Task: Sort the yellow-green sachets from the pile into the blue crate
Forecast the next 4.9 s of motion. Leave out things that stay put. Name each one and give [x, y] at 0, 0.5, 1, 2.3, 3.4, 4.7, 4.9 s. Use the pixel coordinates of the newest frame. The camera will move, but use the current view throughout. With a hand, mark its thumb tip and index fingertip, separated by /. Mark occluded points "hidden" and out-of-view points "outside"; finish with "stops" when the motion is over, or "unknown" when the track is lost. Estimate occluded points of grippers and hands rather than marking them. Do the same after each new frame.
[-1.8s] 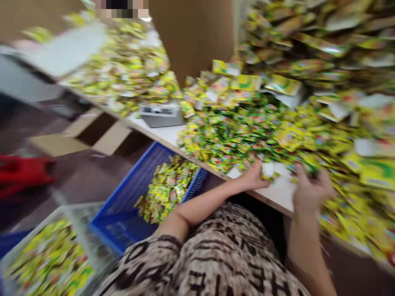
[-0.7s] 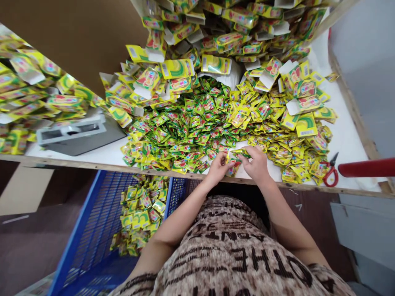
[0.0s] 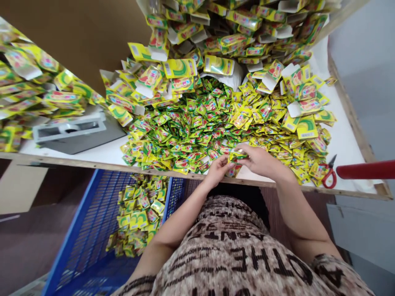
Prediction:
yellow-green small carton: [233, 164] [236, 166] [234, 165] [158, 202] hidden hidden hidden
small bunch of yellow-green sachets: hidden hidden hidden [261, 155] [245, 166] [247, 156] [245, 157]
left hand: [237, 164]/[236, 160] [234, 160]/[238, 161] [232, 160]/[232, 154] [165, 201]/[165, 198] [225, 125]/[230, 125] [240, 157]/[242, 157] [248, 166]/[243, 158]
right hand: [239, 160]/[234, 155] [247, 161]/[248, 159] [239, 158]/[236, 156] [258, 153]/[262, 152] [244, 167]/[241, 166] [246, 155]/[242, 154] [248, 160]/[241, 155]

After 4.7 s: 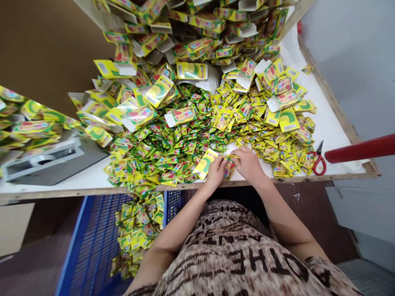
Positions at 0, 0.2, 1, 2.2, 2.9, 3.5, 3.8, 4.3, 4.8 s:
yellow-green small carton: [228, 167] [228, 167] [228, 173] [229, 172] [168, 212] hidden hidden hidden hidden
yellow-green small carton: [206, 163] [206, 163] [206, 163] [206, 163] [206, 163] [213, 162] [213, 162] [209, 166] [214, 167]
small bunch of yellow-green sachets: hidden hidden hidden hidden hidden [240, 162] [240, 162] [234, 166] [228, 152]
left hand: [227, 160]/[230, 159] [236, 169]/[231, 161] [229, 171]/[230, 163] [228, 167]/[231, 164] [174, 199]/[175, 197] [216, 168]/[211, 152] [214, 168]/[209, 152] [218, 170]/[209, 154] [225, 168]/[226, 159]
right hand: [233, 157]/[229, 157] [235, 162]/[228, 159] [233, 169]/[232, 166] [230, 164]/[232, 165] [241, 121]/[240, 110] [246, 159]/[242, 153] [239, 161]/[246, 155] [230, 167]/[237, 165] [226, 154]/[228, 150]

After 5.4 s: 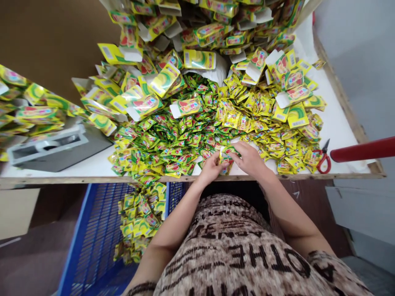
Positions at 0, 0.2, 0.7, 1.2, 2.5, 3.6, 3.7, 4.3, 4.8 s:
yellow-green small carton: [187, 107] [187, 107] [187, 107] [187, 107] [187, 107] [187, 107] [187, 107] [193, 107] [237, 161]
small bunch of yellow-green sachets: hidden hidden hidden hidden [260, 153] [253, 159] [256, 160] [245, 168] [247, 151]
left hand: [231, 165]/[228, 157] [231, 166]/[229, 161] [225, 162]/[228, 157] [222, 157]/[222, 152] unknown
right hand: [229, 154]/[227, 152] [230, 159]/[227, 158] [231, 158]/[228, 156] [227, 155]/[225, 154] [256, 153]/[259, 150] [252, 160]/[252, 157] [252, 161]/[251, 160] [243, 171]/[242, 166] [246, 155]/[247, 150]

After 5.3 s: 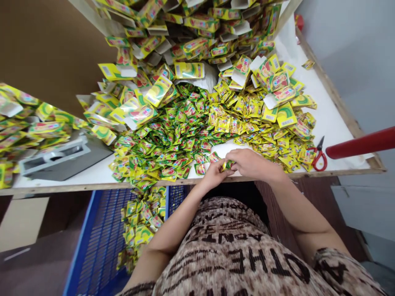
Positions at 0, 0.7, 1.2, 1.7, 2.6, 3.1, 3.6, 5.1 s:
yellow-green small carton: [226, 166] [219, 163] [218, 169] [219, 167] [211, 165] hidden hidden hidden
small bunch of yellow-green sachets: [230, 164] [226, 155] hidden hidden hidden hidden hidden hidden
small bunch of yellow-green sachets: hidden hidden hidden hidden hidden [239, 140] [249, 154] [234, 172]
left hand: [234, 171]/[233, 165] [221, 163]/[223, 156] [219, 163]/[222, 157] [218, 162]/[218, 156] [212, 166]/[212, 158] unknown
right hand: [232, 165]/[227, 164] [224, 160]/[220, 151] [220, 168]/[219, 167] [222, 159]/[220, 157] [210, 145]/[204, 142] [234, 144]/[234, 135] [244, 155]/[245, 150] [236, 174]/[233, 173]

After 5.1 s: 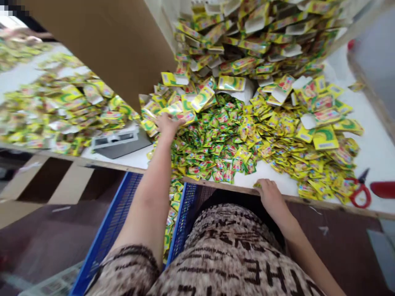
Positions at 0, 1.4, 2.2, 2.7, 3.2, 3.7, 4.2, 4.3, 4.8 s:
yellow-green small carton: hidden [260, 177] [262, 179] [259, 179] [260, 181] [171, 217] hidden hidden hidden
small bunch of yellow-green sachets: hidden hidden hidden hidden hidden [269, 153] [247, 166] [249, 170] [253, 188]
right hand: [259, 188]/[256, 185] [265, 175]/[261, 176] [266, 173]/[262, 170] [264, 173]/[263, 172] [266, 175]/[262, 175] [262, 154]/[267, 152] [249, 172]/[246, 165] [247, 171]/[245, 168] [258, 191]/[253, 190]

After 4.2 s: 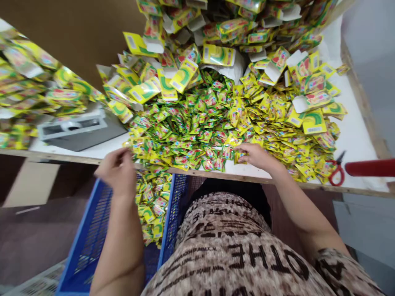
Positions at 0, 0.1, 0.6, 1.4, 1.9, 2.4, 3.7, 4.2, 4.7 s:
yellow-green small carton: hidden hidden [164, 81] [247, 155] [245, 156] [248, 160] [242, 166] [243, 165] [156, 204]
small bunch of yellow-green sachets: [239, 155] [241, 159] [245, 177] [255, 167] [269, 150] [255, 157] hidden hidden hidden
small bunch of yellow-green sachets: hidden hidden hidden hidden hidden hidden hidden [261, 143] [260, 158]
left hand: [132, 153]/[133, 147] [150, 130]/[152, 128] [177, 87]/[164, 77] [246, 165]/[245, 148] [242, 158]/[240, 158] [247, 166]/[244, 163] [244, 157]/[243, 154] [248, 169]/[253, 161] [162, 202]/[157, 198]
right hand: [241, 162]/[238, 154] [239, 160]/[237, 157] [250, 180]/[245, 179] [250, 167]/[247, 159] [265, 150]/[266, 146] [255, 162]/[251, 160] [245, 158]/[244, 157] [259, 145]/[260, 140] [260, 148]/[257, 147]

